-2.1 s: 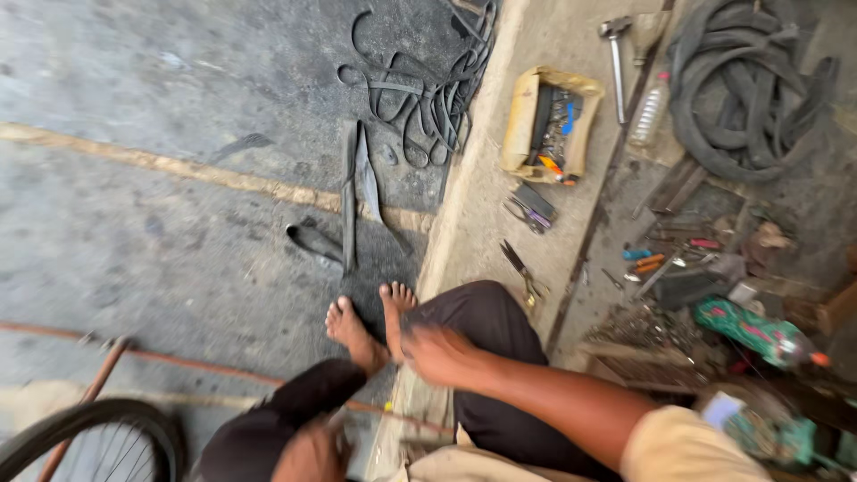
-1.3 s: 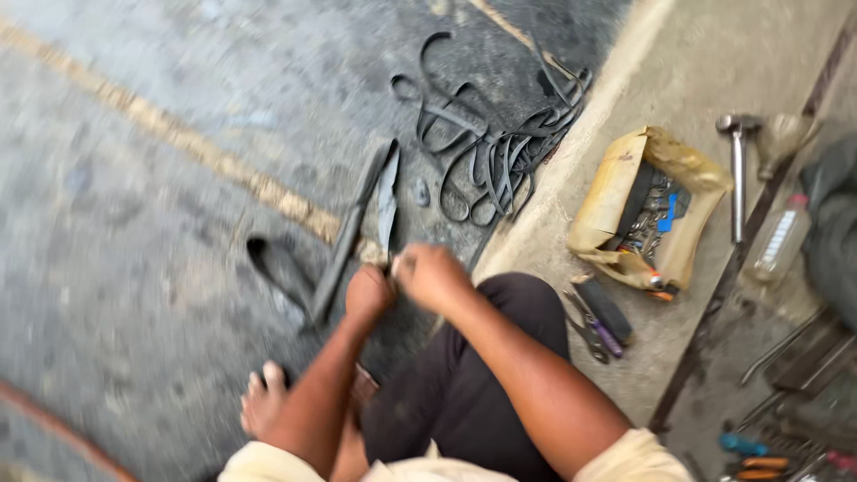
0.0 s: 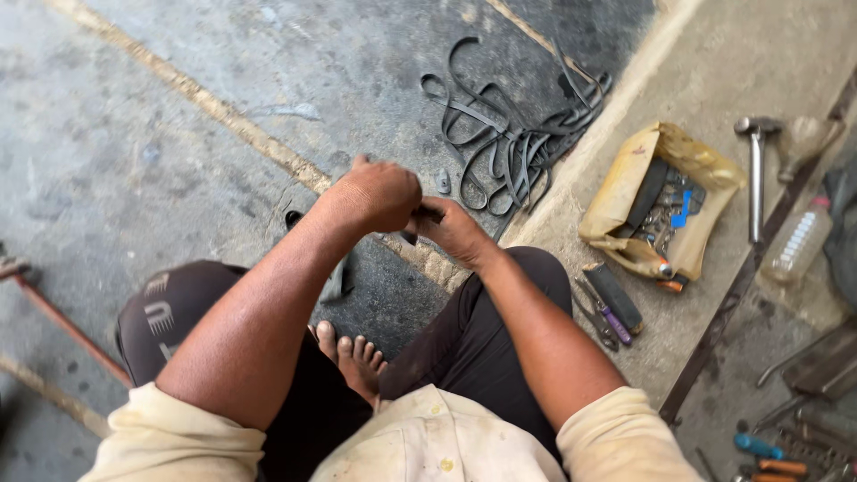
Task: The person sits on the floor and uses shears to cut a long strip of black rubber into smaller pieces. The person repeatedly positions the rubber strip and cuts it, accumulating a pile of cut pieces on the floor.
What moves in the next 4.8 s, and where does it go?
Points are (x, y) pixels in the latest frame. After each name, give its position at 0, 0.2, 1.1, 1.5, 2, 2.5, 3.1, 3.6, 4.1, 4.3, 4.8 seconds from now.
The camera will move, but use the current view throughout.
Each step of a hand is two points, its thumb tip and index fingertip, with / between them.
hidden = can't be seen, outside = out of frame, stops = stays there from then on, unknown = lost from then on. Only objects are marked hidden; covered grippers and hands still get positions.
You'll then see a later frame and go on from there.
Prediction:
left hand: (405, 219)/(395, 217) (402, 145)/(410, 121) (419, 272)/(423, 244) (417, 261)/(419, 239) (419, 237)/(427, 212) (430, 240)/(430, 219) (424, 246)/(432, 232) (425, 251)/(421, 238) (413, 233)/(415, 198) (417, 241)/(423, 229) (427, 269)/(430, 266)
right hand: (405, 225)/(399, 219) (415, 216)/(409, 209) (487, 174)/(460, 186) (447, 195)/(445, 200) (430, 213)/(420, 227) (456, 180)/(443, 207) (471, 171)/(450, 186) (480, 167)/(476, 177) (436, 193)/(423, 192) (442, 192)/(432, 177) (447, 189)/(432, 175)

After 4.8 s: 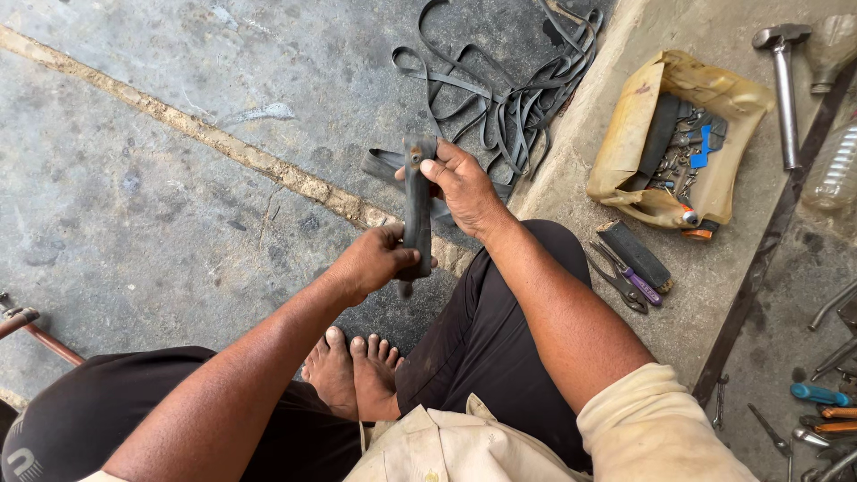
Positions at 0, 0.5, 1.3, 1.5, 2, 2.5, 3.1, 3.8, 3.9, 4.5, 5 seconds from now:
long wide black rubber strip: (418, 214) (422, 225) (421, 227) (423, 227) (428, 229) (416, 218) (404, 207) (411, 204) (408, 201) (407, 168) (397, 153)
left hand: (416, 252)/(421, 248) (426, 277)/(426, 276) (424, 279)/(427, 282) (425, 281)/(425, 286) (426, 300)/(422, 295) (418, 259)/(424, 251) (403, 226)/(397, 215) (407, 234)/(414, 218) (406, 227)/(412, 215) (398, 177)/(403, 153) (311, 115)/(319, 94)
right hand: (423, 162)/(407, 148) (424, 164)/(411, 152) (427, 159)/(415, 145) (429, 158)/(417, 146) (438, 152)/(427, 134) (436, 139)/(418, 147) (406, 178)/(405, 178) (415, 157)/(408, 151) (416, 157)/(405, 153) (502, 186)/(493, 167) (611, 402)/(627, 378)

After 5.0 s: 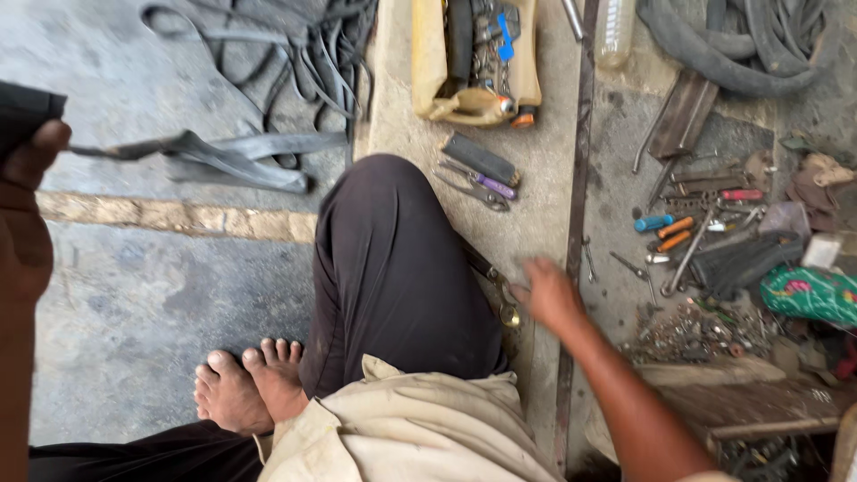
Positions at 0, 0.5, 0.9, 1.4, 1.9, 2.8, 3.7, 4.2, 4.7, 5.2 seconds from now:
long wide black rubber strip: (167, 147) (138, 125) (290, 160) (54, 152) (105, 151) (122, 158) (119, 161) (117, 161) (108, 157) (137, 158)
brass-handled shears: (495, 281) (460, 260) (422, 238) (355, 200) (226, 231) (240, 228) stops
left hand: (5, 144)/(5, 114) (70, 103)/(38, 45) (153, 65)/(145, 42) (55, 152)/(37, 119) (108, 163)/(83, 121) (126, 174)/(121, 145) (120, 177)/(112, 144) (116, 174)/(107, 146) (111, 171)/(97, 135) (140, 185)/(110, 139)
right hand: (516, 287)/(521, 260) (530, 268)/(525, 246) (527, 246)/(534, 215) (358, 263)/(370, 225) (220, 289)/(235, 250) (233, 282)/(245, 250) (240, 278)/(252, 245) stops

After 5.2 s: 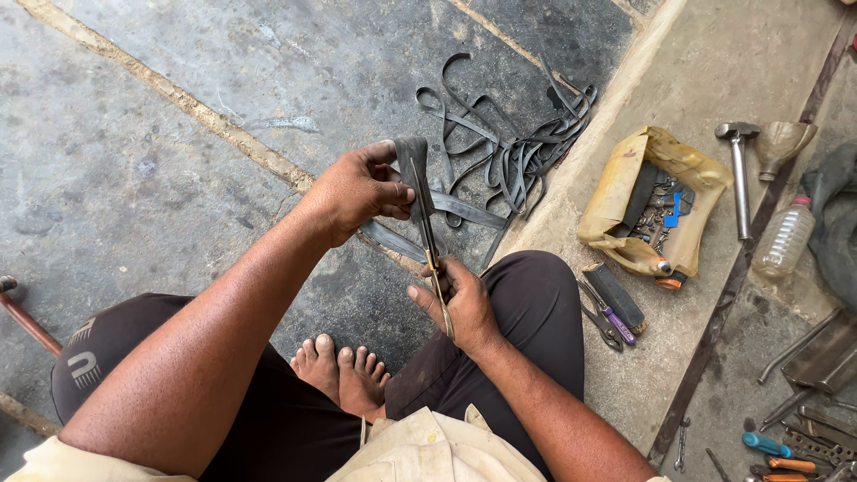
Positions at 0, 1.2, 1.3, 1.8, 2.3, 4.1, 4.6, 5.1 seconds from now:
long wide black rubber strip: (414, 174) (413, 166) (424, 177) (416, 169) (417, 166) hidden hidden (475, 175)

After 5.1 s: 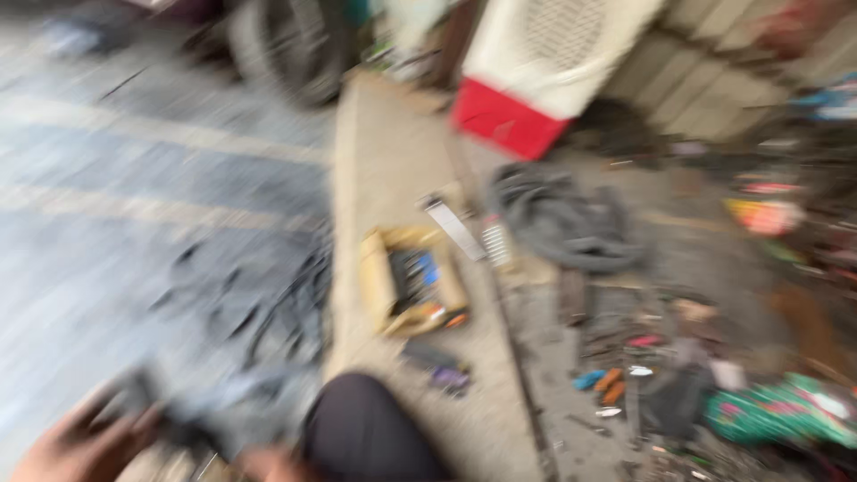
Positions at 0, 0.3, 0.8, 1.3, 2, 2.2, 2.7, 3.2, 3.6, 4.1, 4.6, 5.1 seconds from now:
long wide black rubber strip: (181, 418) (157, 399) (128, 478) (198, 479) (131, 442) (110, 464) (91, 475) (85, 471) (96, 471) (104, 466) (97, 464) (83, 465)
brass-handled shears: hidden (226, 448) outside outside outside outside outside stops
left hand: (155, 402)/(128, 380) (143, 397)/(139, 367) (122, 479)/(109, 447) (187, 470)/(179, 436) (127, 451)/(112, 420) (97, 475)/(91, 450) outside/(75, 449) outside/(74, 450) outside/(76, 450) outside/(75, 454) outside/(84, 451) outside/(72, 444)
right hand: outside/(234, 460) outside/(222, 462) outside outside outside outside outside outside outside stops

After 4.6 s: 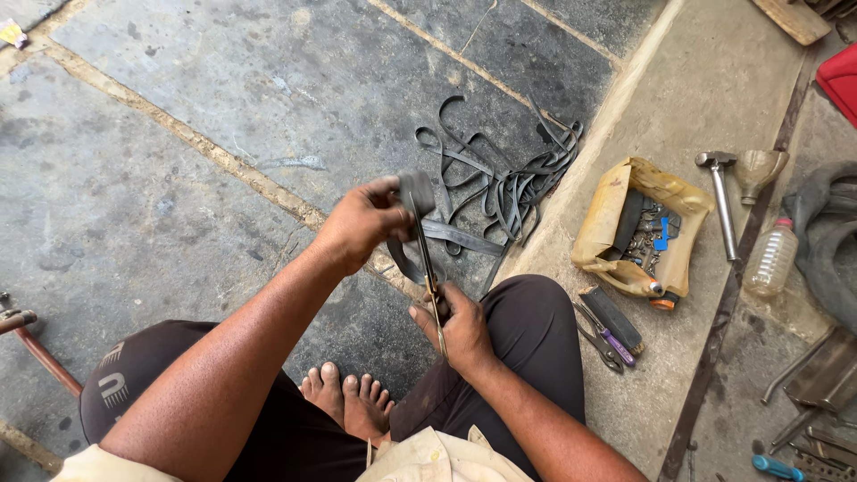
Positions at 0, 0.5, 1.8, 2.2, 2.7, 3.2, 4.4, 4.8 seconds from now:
left hand: (408, 217)/(411, 186) (405, 206)/(411, 176) (409, 209)/(416, 177) (418, 222)/(420, 187) (414, 221)/(414, 186) (412, 209)/(419, 180) (413, 209)/(418, 187) (426, 219)/(428, 188)

